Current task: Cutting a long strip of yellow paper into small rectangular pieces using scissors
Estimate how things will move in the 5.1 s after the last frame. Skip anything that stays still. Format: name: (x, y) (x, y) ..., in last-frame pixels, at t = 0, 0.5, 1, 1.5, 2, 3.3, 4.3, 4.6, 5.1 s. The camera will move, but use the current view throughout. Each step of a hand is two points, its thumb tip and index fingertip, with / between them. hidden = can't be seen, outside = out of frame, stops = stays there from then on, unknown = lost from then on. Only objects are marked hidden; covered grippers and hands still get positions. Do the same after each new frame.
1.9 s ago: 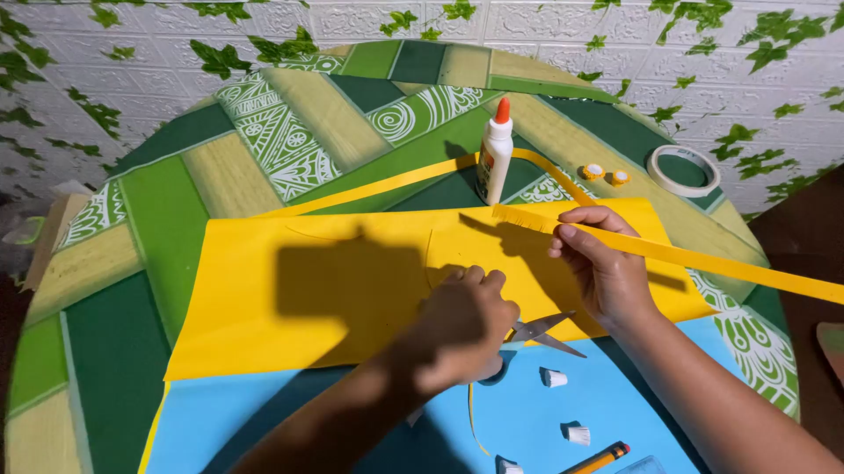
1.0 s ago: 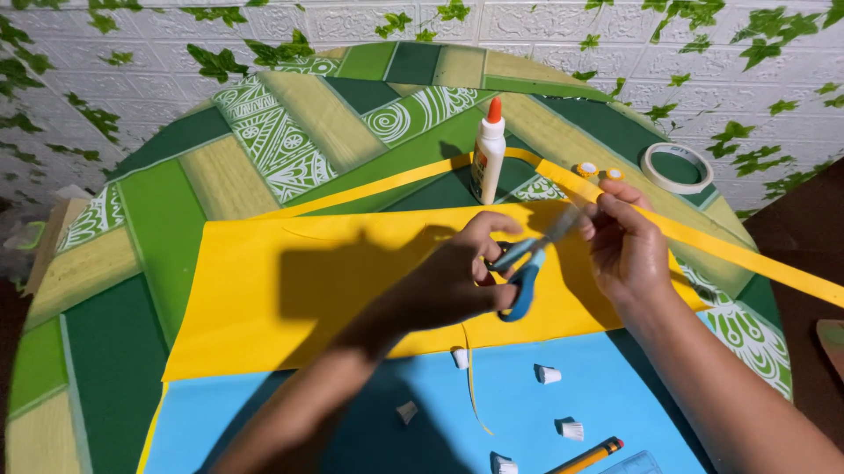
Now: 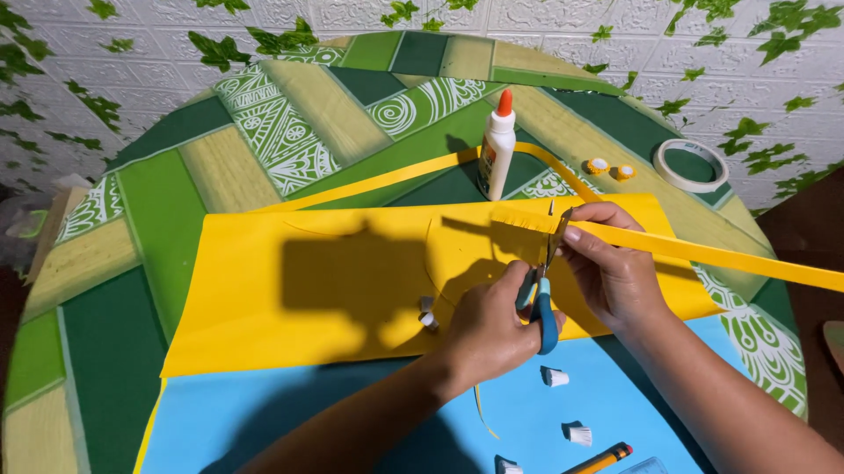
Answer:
blue-handled scissors: (543, 274) (550, 270) (564, 270) (561, 273) (555, 274) (551, 274) (542, 268) stops
long fringed yellow paper strip: (673, 248) (677, 254) (691, 258) (688, 256) (682, 254) (677, 253) (663, 252) stops
left hand: (560, 319)/(530, 297) (561, 315)/(537, 287) (564, 322)/(541, 289) (557, 326)/(550, 285) (550, 326)/(536, 289) (542, 324)/(525, 307) (532, 310)/(524, 297) (530, 312)/(527, 295) (532, 311)/(522, 304)
right hand: (568, 232)/(574, 218) (570, 236)/(583, 222) (590, 243)/(601, 230) (585, 243)/(599, 227) (579, 244)/(590, 228) (571, 241)/(583, 226) (560, 234)/(567, 216) stops

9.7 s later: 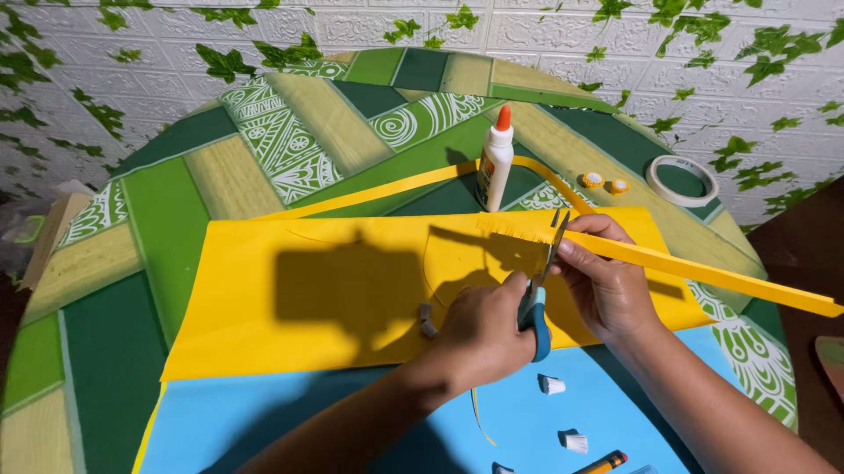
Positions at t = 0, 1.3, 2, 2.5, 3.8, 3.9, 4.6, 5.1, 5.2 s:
left hand: (528, 318)/(517, 312) (535, 326)/(520, 317) (535, 329)/(518, 316) (539, 329)/(518, 317) (539, 331)/(519, 319) (538, 332)/(518, 321) (533, 322)/(518, 318) (538, 328)/(518, 319) (540, 331)/(520, 318)

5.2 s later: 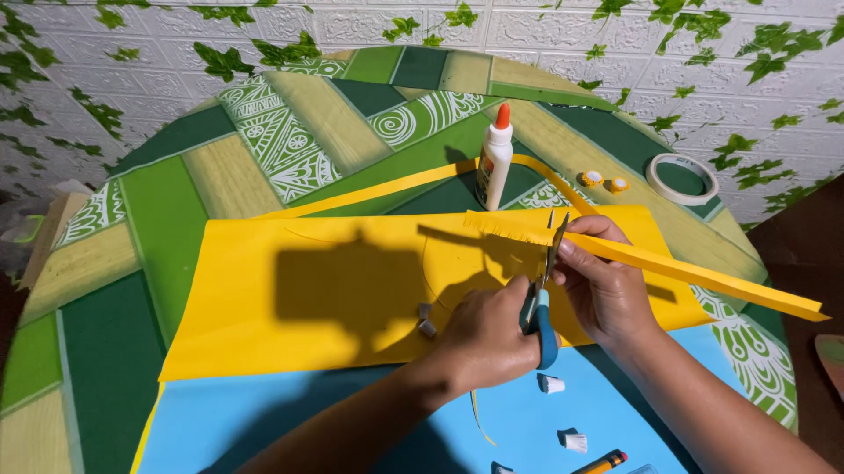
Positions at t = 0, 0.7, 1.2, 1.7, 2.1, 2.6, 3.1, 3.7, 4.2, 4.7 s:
blue-handled scissors: (545, 280) (547, 280) (545, 281) (545, 281) (548, 280) (549, 280) (524, 297) (526, 319) (519, 320) (519, 320)
long fringed yellow paper strip: (646, 261) (646, 258) (643, 256) (642, 256) (644, 256) (641, 256) (692, 229) (670, 249) (665, 252) (666, 257)
left hand: (539, 330)/(520, 318) (535, 327)/(519, 319) (533, 327)/(521, 319) (536, 326)/(520, 320) (541, 334)/(520, 319) (543, 333)/(521, 320) (496, 316)/(500, 284) (493, 336)/(514, 289) (502, 328)/(513, 310) (555, 227)/(540, 237)
right hand: (560, 247)/(571, 233) (562, 244)/(574, 232) (562, 244)/(573, 230) (563, 244)/(574, 231) (564, 246)/(575, 233) (566, 246)/(577, 233) (627, 199)/(638, 191) (600, 238)/(598, 218) (592, 242)/(593, 226) (572, 244)/(571, 229)

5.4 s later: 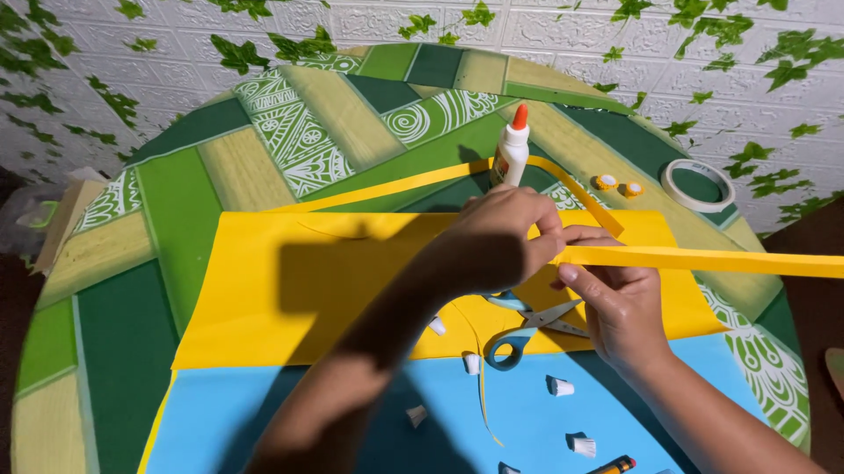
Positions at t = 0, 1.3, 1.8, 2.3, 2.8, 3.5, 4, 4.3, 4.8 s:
blue-handled scissors: (530, 321) (530, 321) (530, 321) (530, 321) (530, 321) (539, 320) (537, 314) (538, 292) (564, 284)
long fringed yellow paper strip: (679, 258) (670, 282) (668, 275) (669, 273) (673, 269) (703, 270) (703, 263) (711, 255) (736, 252)
left hand: (559, 233)/(553, 252) (566, 241)/(561, 260) (563, 245)/(558, 261) (553, 241)/(553, 254) (554, 240)/(552, 257) (509, 326)/(506, 333) (506, 316)/(505, 319) (517, 317)/(510, 303) (539, 320)/(538, 283)
right hand: (557, 265)/(563, 248) (557, 274)/(557, 269) (551, 276)/(557, 262) (571, 261)/(563, 261) (565, 268)/(569, 244) (610, 240)/(618, 222) (627, 242)/(621, 228) (633, 228)/(628, 211) (681, 213)/(692, 206)

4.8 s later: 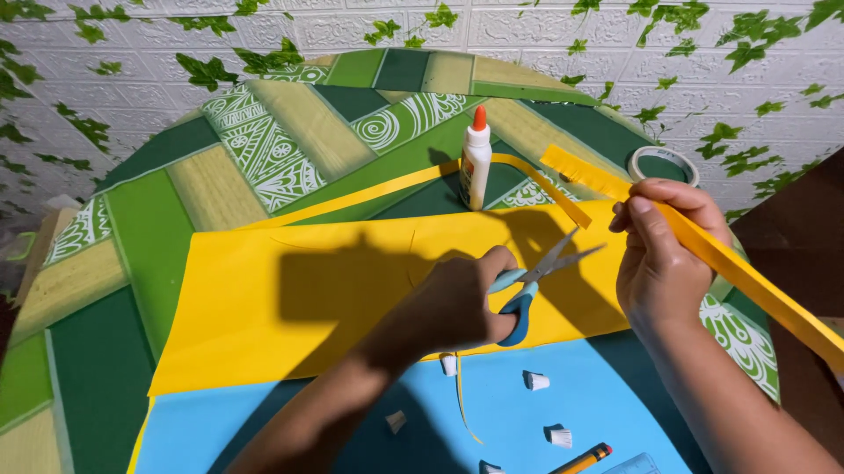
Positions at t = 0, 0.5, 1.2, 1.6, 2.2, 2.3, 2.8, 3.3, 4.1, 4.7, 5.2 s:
long fringed yellow paper strip: (692, 236) (675, 260) (641, 259) (632, 260) (624, 262) (620, 263) (620, 264) (622, 262) stops
left hand: (512, 316)/(509, 280) (533, 329)/(531, 286) (536, 345)/(533, 288) (535, 341)/(532, 292) (517, 333)/(524, 292) (520, 332)/(520, 293) (518, 335)/(522, 295) (518, 332)/(516, 305) (520, 334)/(512, 311) (520, 337)/(506, 316) (518, 337)/(504, 318)
right hand: (638, 201)/(648, 194) (600, 223)/(612, 211) (582, 250)/(583, 228) (571, 248)/(575, 230) (557, 253)/(566, 237) stops

